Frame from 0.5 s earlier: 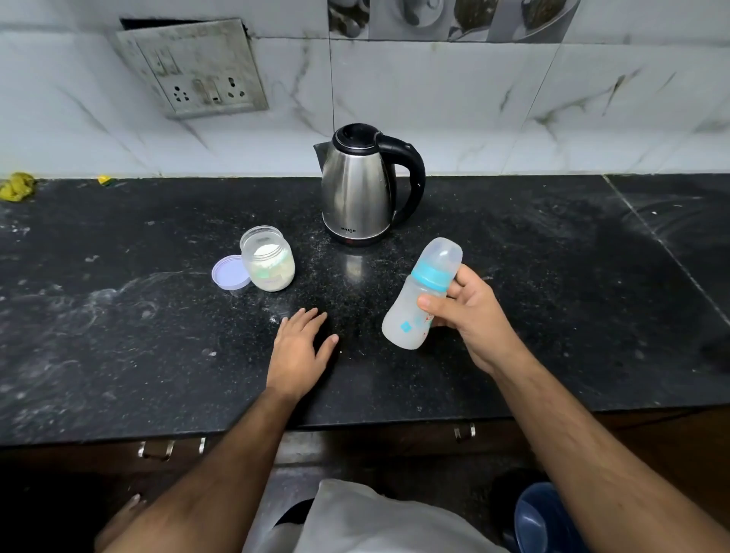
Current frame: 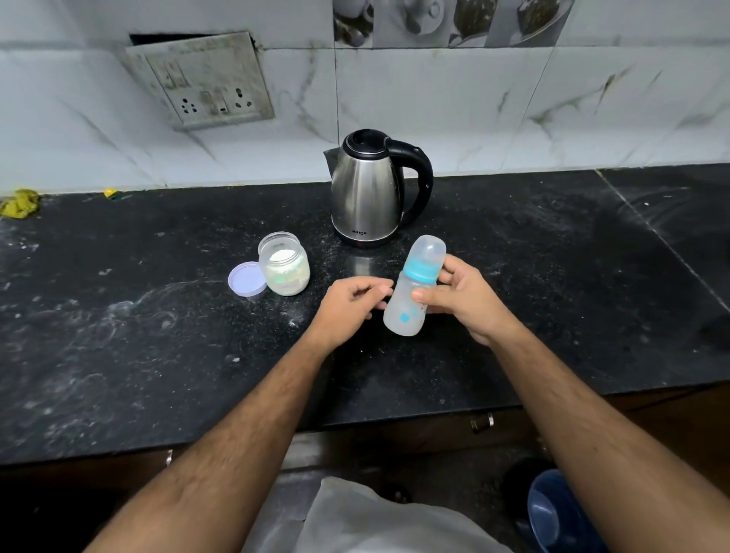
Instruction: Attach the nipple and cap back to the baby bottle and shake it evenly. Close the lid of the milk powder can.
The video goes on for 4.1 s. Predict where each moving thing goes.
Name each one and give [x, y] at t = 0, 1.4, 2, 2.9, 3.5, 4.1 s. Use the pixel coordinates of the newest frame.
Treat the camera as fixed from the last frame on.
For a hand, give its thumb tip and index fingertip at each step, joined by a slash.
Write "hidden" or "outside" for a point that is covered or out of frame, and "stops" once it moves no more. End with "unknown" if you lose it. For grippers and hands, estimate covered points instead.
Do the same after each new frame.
baby bottle with blue collar: [414, 286] [400, 235] stops
clear milk powder jar: [284, 265] [284, 265] [284, 265] [285, 264] [295, 263] [336, 275]
lavender jar lid: [248, 279] [248, 279] [248, 279] [248, 275] [256, 274] [304, 224]
left hand: [384, 287]/[395, 282] [387, 256]/[393, 234] [356, 293]/[362, 281] [257, 288]/[239, 253] [267, 288]/[252, 252] [299, 215]/[297, 223]
right hand: [412, 296]/[414, 267] [400, 251]/[399, 220] [389, 282]/[399, 264] [277, 294]/[309, 242] [278, 286]/[305, 251] [319, 289]/[349, 260]

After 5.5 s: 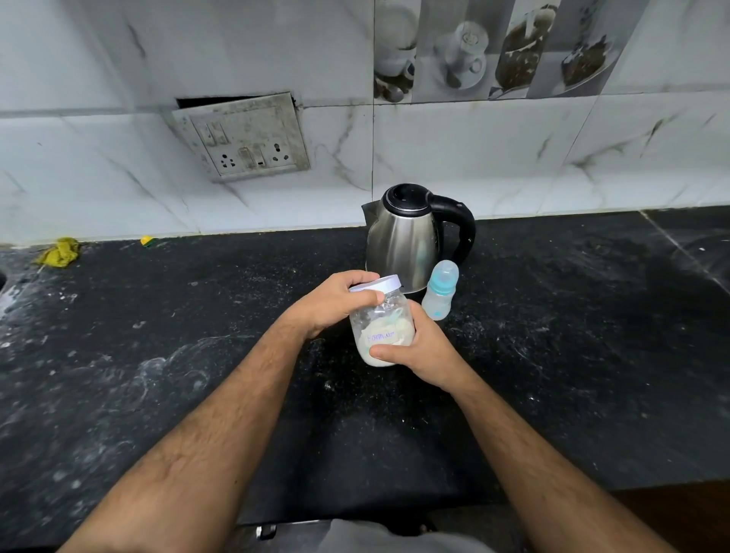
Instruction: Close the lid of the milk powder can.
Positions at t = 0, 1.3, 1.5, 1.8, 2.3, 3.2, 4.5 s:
clear milk powder jar: [382, 327] [385, 304] [383, 304] [391, 300] [387, 308] [380, 342] [379, 304]
lavender jar lid: [376, 286] [381, 264] [379, 265] [388, 260] [382, 268] [376, 305] [379, 282]
left hand: [383, 298]/[388, 284] [367, 264]/[365, 247] [379, 247]/[378, 243] [383, 261]/[366, 243] [402, 273]/[386, 247] [353, 306]/[376, 320] [366, 283]/[370, 279]
right hand: [367, 351]/[379, 303] [376, 329]/[389, 290] [370, 329]/[392, 284] [375, 324]/[398, 279] [363, 340]/[397, 282] [368, 370]/[393, 316] [374, 323]/[393, 284]

